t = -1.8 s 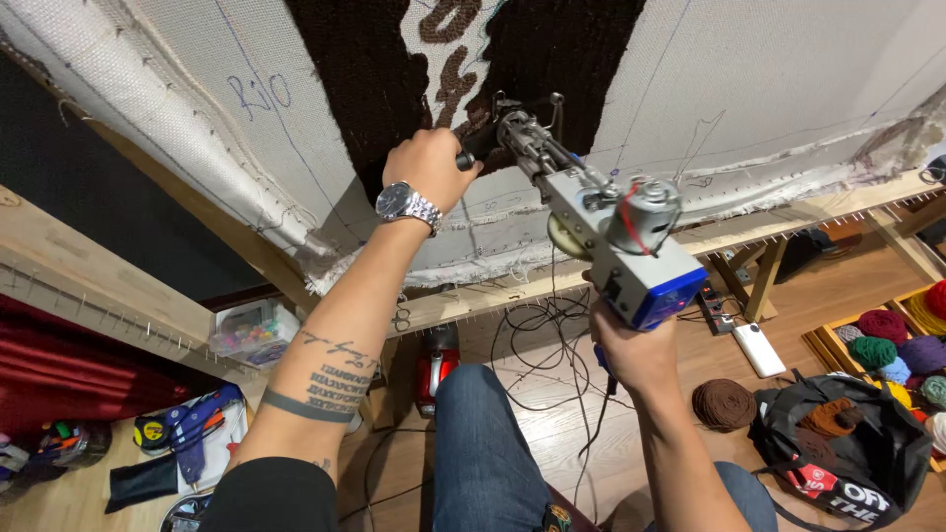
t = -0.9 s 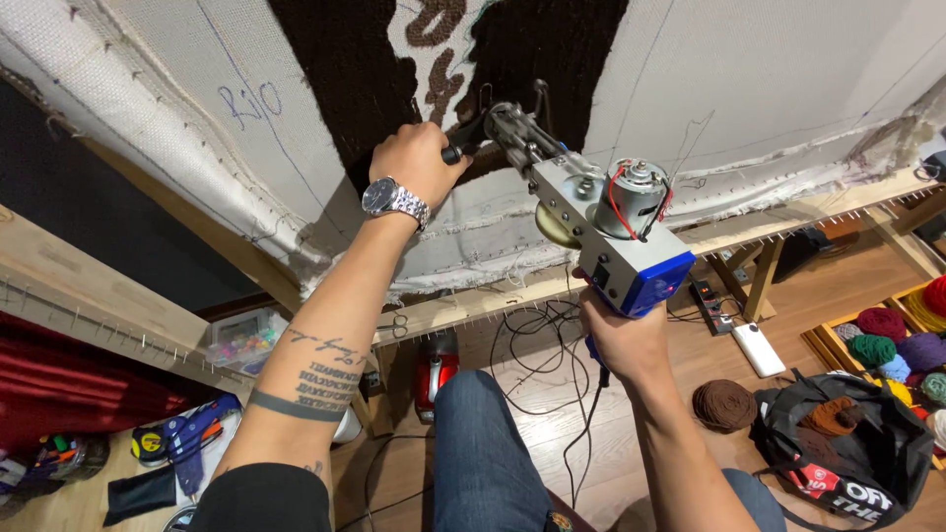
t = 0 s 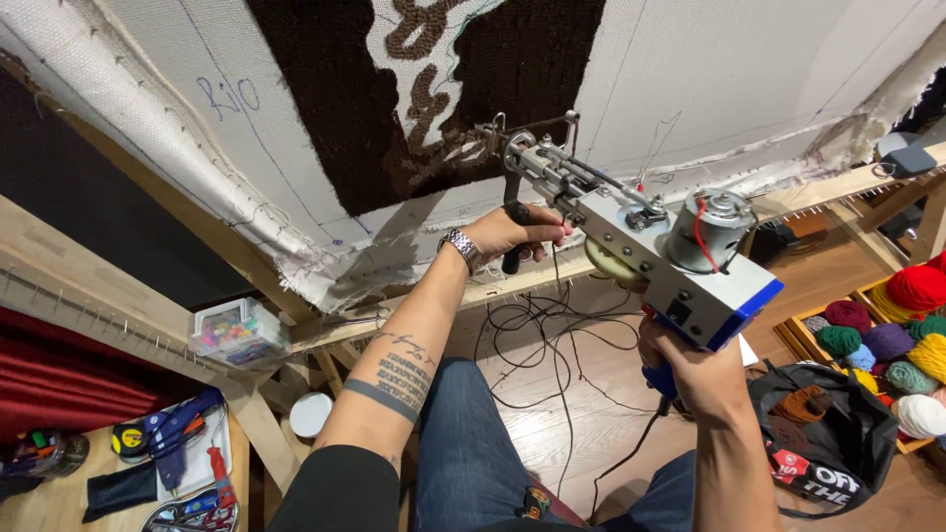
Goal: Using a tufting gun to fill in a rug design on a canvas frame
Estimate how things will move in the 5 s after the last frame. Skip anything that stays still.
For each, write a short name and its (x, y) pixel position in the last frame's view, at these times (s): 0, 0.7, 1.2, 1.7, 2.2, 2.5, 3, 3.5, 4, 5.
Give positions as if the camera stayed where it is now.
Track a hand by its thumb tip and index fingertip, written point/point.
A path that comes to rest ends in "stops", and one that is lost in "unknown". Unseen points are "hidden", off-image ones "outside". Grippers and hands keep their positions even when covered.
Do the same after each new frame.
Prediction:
silver and blue tufting gun: (650, 248) (672, 250) (670, 247) (666, 251) (661, 254) (663, 253) (655, 254) (664, 258) (656, 253) (643, 256)
dark brown yarn strand: (556, 263) (552, 257) (587, 267) (587, 267) (587, 267) (587, 267) (587, 267) (587, 267) (587, 267) (534, 274)
left hand: (565, 233)/(566, 226) (563, 231)/(562, 224) (478, 137)/(463, 123) (472, 120)/(468, 119) (472, 121)/(466, 120) (469, 127)/(469, 130) (495, 143)/(465, 134) (472, 129)/(474, 130) (489, 207)/(500, 179) (551, 243)/(544, 244)
right hand: (637, 323)/(640, 348) (662, 326)/(658, 342) (651, 321)/(651, 334) (654, 331)/(651, 325) (649, 337)/(647, 324) (651, 336)/(647, 320) (646, 337)/(640, 326) (653, 340)/(648, 325) (647, 337)/(642, 321) (636, 340)/(645, 344)

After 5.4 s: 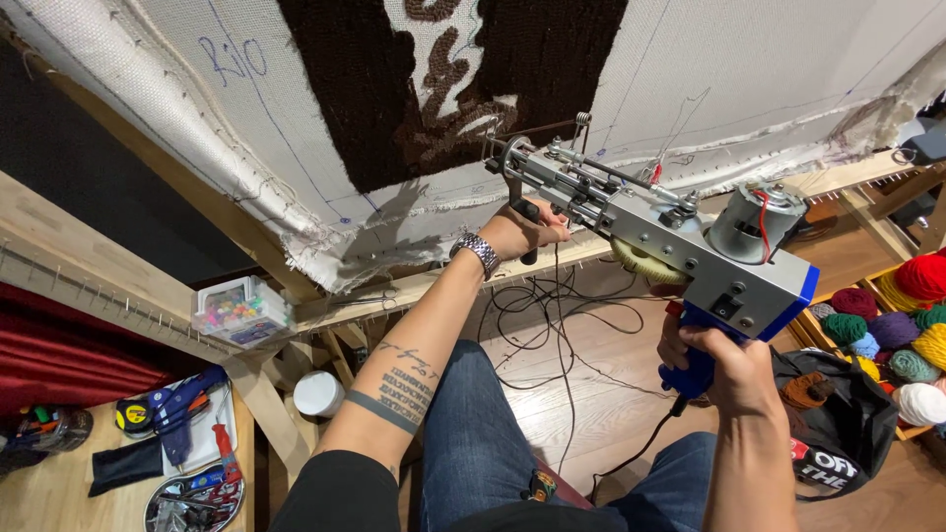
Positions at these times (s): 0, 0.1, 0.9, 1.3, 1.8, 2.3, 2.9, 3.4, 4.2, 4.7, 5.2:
silver and blue tufting gun: (676, 242) (673, 242) (657, 212) (645, 205) (631, 201) (569, 195) (582, 190) (587, 185) (714, 226) (715, 226) (706, 225)
dark brown yarn strand: (557, 259) (562, 258) (560, 235) (560, 235) (560, 235) (560, 235) (560, 235) (560, 235) (614, 238) (640, 241) (640, 241)
left hand: (571, 235)/(565, 228) (575, 230)/(566, 231) (540, 188)/(531, 212) (532, 182)/(524, 212) (522, 171)/(509, 205) (494, 154)/(476, 182) (473, 142)/(457, 163) (469, 139)/(457, 155) (607, 200)/(608, 194) (495, 111)/(488, 93) (494, 99)/(491, 96)
right hand: (666, 332)/(676, 333) (667, 333)/(677, 333) (644, 296)/(644, 302) (640, 285)/(641, 287) (619, 281)/(617, 277) (574, 267)/(576, 246) (561, 235)/(568, 262) (570, 243)/(575, 264) (701, 302)/(702, 318) (689, 301)/(690, 308) (688, 301)/(685, 316)

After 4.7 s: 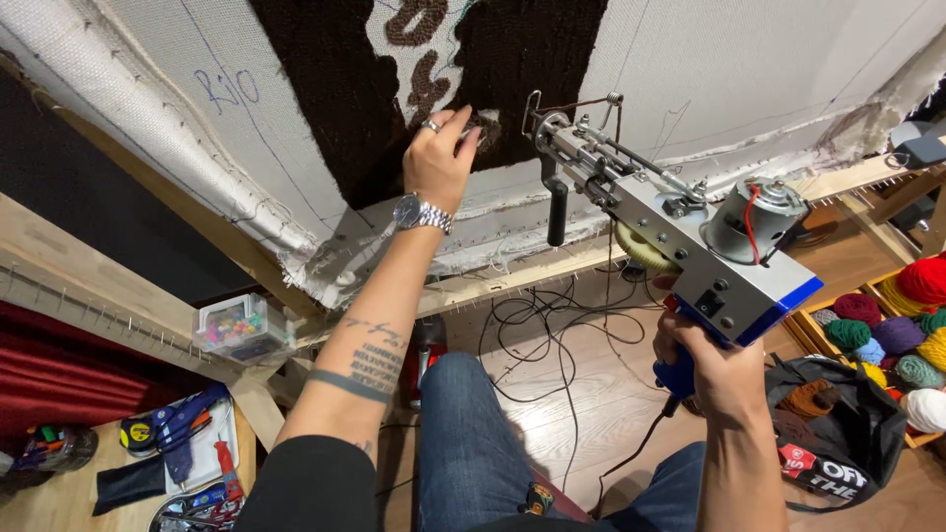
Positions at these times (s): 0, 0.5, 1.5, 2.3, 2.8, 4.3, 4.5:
silver and blue tufting gun: (680, 239) (671, 239) (648, 242) (661, 248) (644, 243) (542, 283) (545, 276)
dark brown yarn strand: (608, 259) (608, 259) (563, 256) (537, 272) (557, 278) hidden (759, 214)
left hand: (477, 133)/(470, 115) (475, 121)/(473, 118) (555, 231)/(544, 226) (557, 248)/(546, 254) (557, 242)/(539, 246) (478, 263)/(485, 257) (473, 274)/(486, 265)
right hand: (659, 312)/(660, 319) (658, 313)/(654, 327) (638, 322)/(641, 315) (670, 333)/(656, 317) (673, 328)/(652, 305) unknown

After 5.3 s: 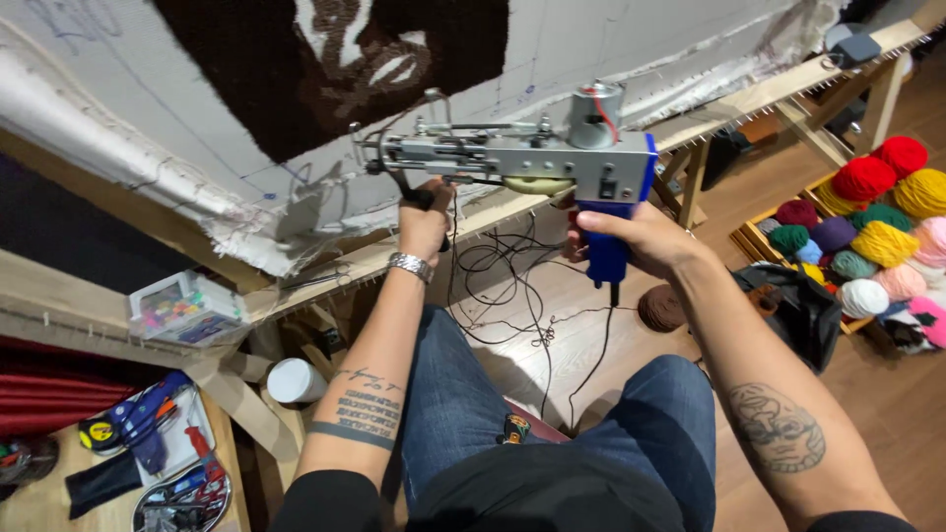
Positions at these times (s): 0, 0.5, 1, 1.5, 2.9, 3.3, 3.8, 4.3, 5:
silver and blue tufting gun: (547, 161) (592, 153) (589, 132) (574, 122) (575, 137) (565, 129) (545, 120) (517, 121) (498, 125)
left hand: (451, 187)/(449, 193) (460, 175)/(458, 186) (452, 141)/(443, 173) (441, 138)/(434, 167) (445, 146)/(439, 174) (441, 141)/(433, 169) (430, 128)/(424, 152) (402, 107)/(385, 137) (393, 101)/(384, 120)
right hand: (580, 227)/(573, 213) (583, 225)/(595, 238) (581, 215)/(579, 209) (568, 205)/(564, 195) (569, 218)/(568, 216) (558, 213)/(554, 208) (545, 202)/(536, 185) (508, 192)/(507, 199) (490, 183)/(493, 163)

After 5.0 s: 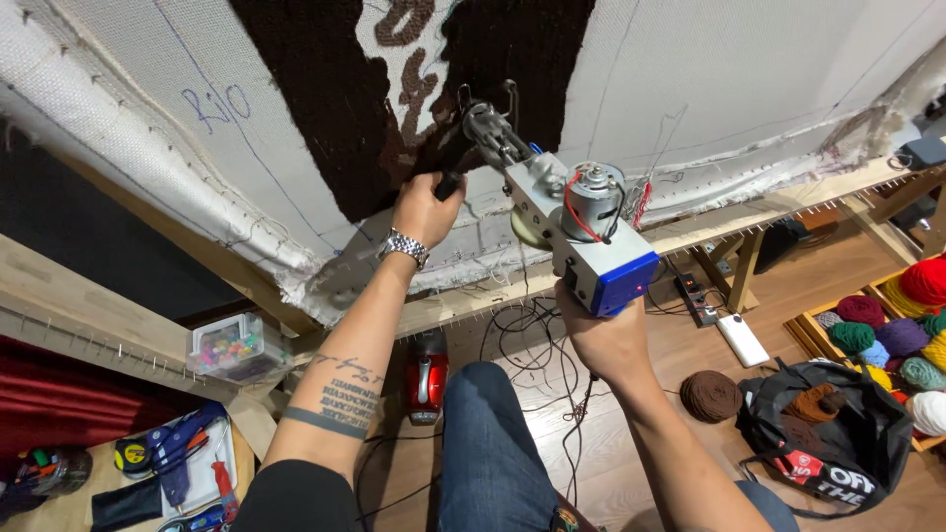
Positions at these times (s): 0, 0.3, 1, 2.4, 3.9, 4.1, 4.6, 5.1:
silver and blue tufting gun: (569, 223) (602, 233) (707, 256) (654, 238) (572, 230) (569, 226) (565, 221) (618, 236)
dark brown yarn strand: (525, 273) (525, 273) (585, 293) (549, 273) (519, 273) stops
left hand: (467, 187)/(455, 202) (511, 217)/(507, 208) (580, 244)/(578, 237) (558, 245)/(550, 220) (448, 176)/(440, 183) (448, 174)/(439, 190) (445, 170)/(438, 187) (516, 223)/(528, 203)
right hand: (559, 284)/(564, 264) (592, 308)/(605, 299) (691, 337)/(697, 363) (647, 315)/(648, 322) (555, 297)/(564, 279) (547, 288)/(553, 269) (552, 286)/(551, 268) (612, 306)/(613, 304)

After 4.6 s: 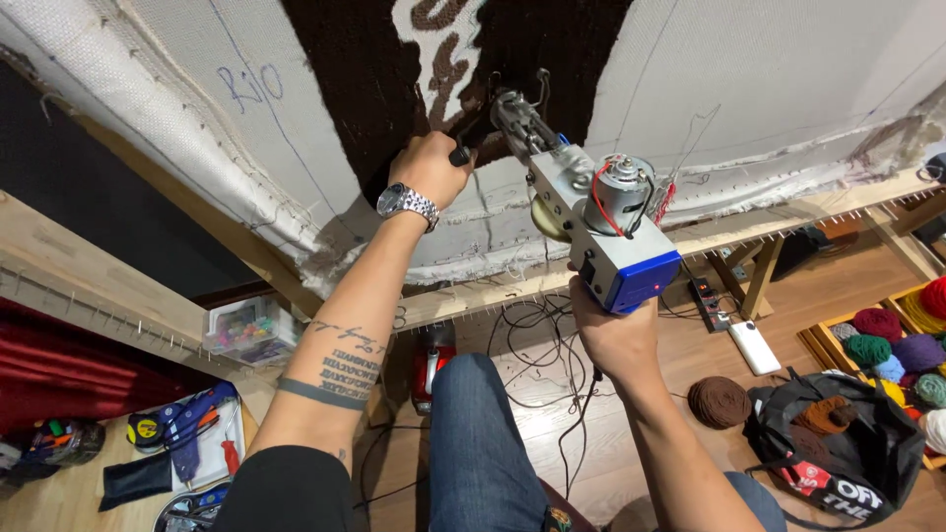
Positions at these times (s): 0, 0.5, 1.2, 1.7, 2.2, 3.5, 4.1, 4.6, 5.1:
silver and blue tufting gun: (588, 217) (642, 234) (753, 251) (709, 260) (691, 242) (637, 227) (606, 229) (602, 218) (641, 240)
dark brown yarn strand: (545, 269) (545, 269) (608, 285) (571, 292) (565, 278) (557, 269) stops
left hand: (466, 161)/(459, 178) (537, 217)/(549, 197) (625, 236)/(622, 239) (585, 255)/(580, 258) (578, 243)/(570, 241) (548, 204)/(534, 211) (474, 182)/(462, 191) (470, 175)/(465, 182) (528, 216)/(537, 203)
right hand: (573, 283)/(573, 265) (633, 305)/(635, 303) (736, 344)/(739, 333) (689, 344)/(697, 351) (674, 327)/(680, 330) (637, 303)/(638, 301) (592, 305)/(589, 286) (588, 285)/(590, 263) (629, 320)/(629, 323)

